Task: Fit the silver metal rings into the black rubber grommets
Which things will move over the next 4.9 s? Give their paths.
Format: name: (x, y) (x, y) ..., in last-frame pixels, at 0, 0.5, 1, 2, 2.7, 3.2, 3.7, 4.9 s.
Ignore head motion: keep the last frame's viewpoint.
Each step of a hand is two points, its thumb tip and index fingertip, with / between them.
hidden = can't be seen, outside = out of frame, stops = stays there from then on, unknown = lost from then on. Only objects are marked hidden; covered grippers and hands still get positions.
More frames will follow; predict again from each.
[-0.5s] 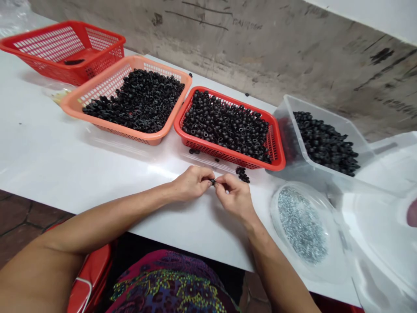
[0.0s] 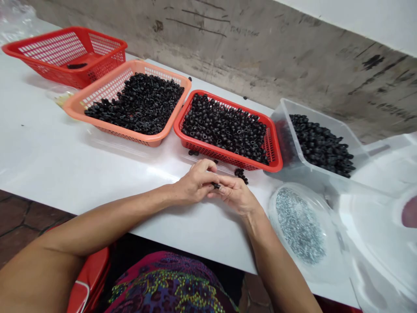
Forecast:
left hand: (213, 184)/(221, 187) (216, 190)/(229, 190) (216, 179)/(221, 182) (188, 150)/(194, 152) (189, 159)/(195, 155) (190, 159)/(193, 160) (196, 161)/(196, 163) (210, 176)/(213, 166)
right hand: (219, 190)/(208, 181) (217, 189)/(209, 186) (213, 185)/(209, 183) (255, 169)/(250, 174) (230, 182)/(226, 170) (227, 175)/(223, 172) (219, 174)/(215, 176) (216, 185)/(206, 184)

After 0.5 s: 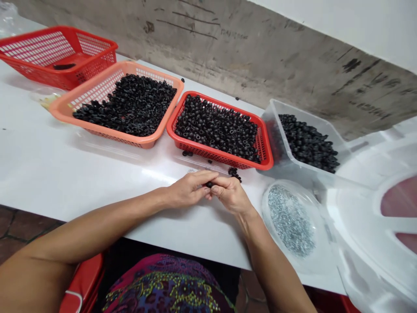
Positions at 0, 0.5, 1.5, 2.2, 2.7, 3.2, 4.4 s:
left hand: (210, 189)/(222, 189) (210, 178)/(215, 181) (181, 151)/(188, 152) (183, 159)/(190, 156) (184, 159)/(187, 161) (190, 161)/(190, 163) (204, 175)/(207, 166)
right hand: (211, 189)/(203, 186) (207, 185)/(203, 183) (247, 167)/(243, 172) (224, 181)/(220, 169) (221, 174)/(217, 172) (213, 173)/(210, 176) (211, 184)/(201, 184)

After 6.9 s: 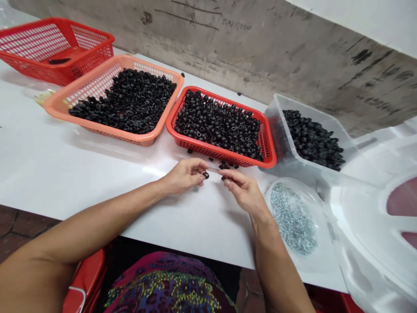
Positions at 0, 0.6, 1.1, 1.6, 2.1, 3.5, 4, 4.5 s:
black rubber grommet: (206, 175) (208, 179) (208, 179) (207, 179) (209, 185) (218, 182) (264, 164) hidden
black rubber cap piece: (223, 178) (216, 179) (213, 180) (212, 180) (212, 186) hidden hidden hidden
left hand: (208, 178)/(210, 171) (209, 182)/(215, 180) (207, 182)/(209, 180) (204, 179)/(207, 181) (206, 187)/(206, 188) (206, 179)/(209, 180) (194, 162)/(196, 162) (184, 154)/(191, 152)
right hand: (223, 180)/(218, 174) (217, 180)/(216, 176) (214, 182)/(215, 181) (214, 183)/(209, 184) (214, 186)/(213, 190) (217, 185)/(212, 179) (262, 162)/(260, 153) (242, 173)/(237, 175)

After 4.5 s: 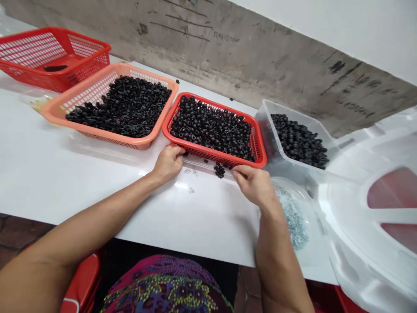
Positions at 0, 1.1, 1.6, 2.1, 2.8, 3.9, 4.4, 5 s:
left hand: (179, 157)/(186, 154) (189, 163)/(197, 157) (187, 162)/(196, 159) (191, 164)/(195, 163) (197, 173)/(197, 175) (199, 177)/(199, 177) (200, 180)/(201, 183) (206, 174)/(210, 171)
right hand: (235, 173)/(231, 175) (221, 177)/(218, 178) (220, 174)/(213, 171) (217, 171)/(211, 172) (216, 167)/(208, 166) (213, 172)/(206, 175) (214, 173)/(210, 172) (212, 175)/(213, 172)

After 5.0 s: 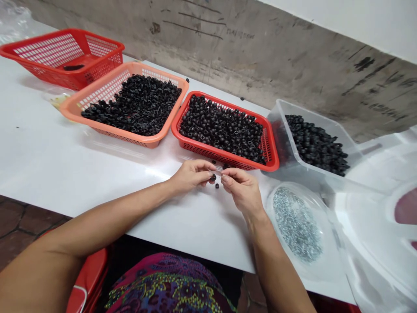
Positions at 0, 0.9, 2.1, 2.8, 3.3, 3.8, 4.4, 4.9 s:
black rubber cap piece: hidden hidden (227, 177) (226, 177) (226, 178) (219, 178) (216, 179) (216, 183)
left hand: (215, 175)/(218, 172) (217, 183)/(216, 176) (213, 176)/(211, 170) (215, 187)/(216, 182) (214, 182)/(215, 177) (215, 182)/(215, 178) (210, 180)/(216, 180) (210, 183)/(216, 187)
right hand: (221, 176)/(221, 173) (217, 176)/(217, 172) (227, 177)/(225, 171) (217, 176)/(217, 176) (224, 173)/(224, 174) (221, 179)/(219, 175) (219, 181)/(213, 181) (218, 184)/(215, 187)

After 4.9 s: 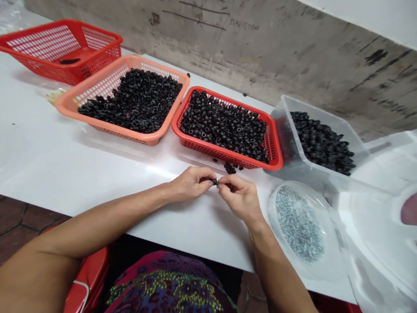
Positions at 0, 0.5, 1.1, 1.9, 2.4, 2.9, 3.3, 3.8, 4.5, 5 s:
black rubber grommet: (214, 182) (214, 181) (217, 184) (289, 161) hidden hidden hidden hidden hidden hidden
left hand: (211, 183)/(218, 186) (210, 183)/(217, 186) (214, 183)/(222, 184) (213, 180)/(216, 180) outside unknown
right hand: (220, 184)/(216, 187) (215, 183)/(216, 184) (220, 186)/(209, 178) (284, 159)/(287, 149) (303, 152)/(304, 143) (237, 180)/(231, 174) (225, 179)/(220, 175) (235, 175)/(229, 173) (248, 172)/(242, 170) (247, 171)/(242, 170)

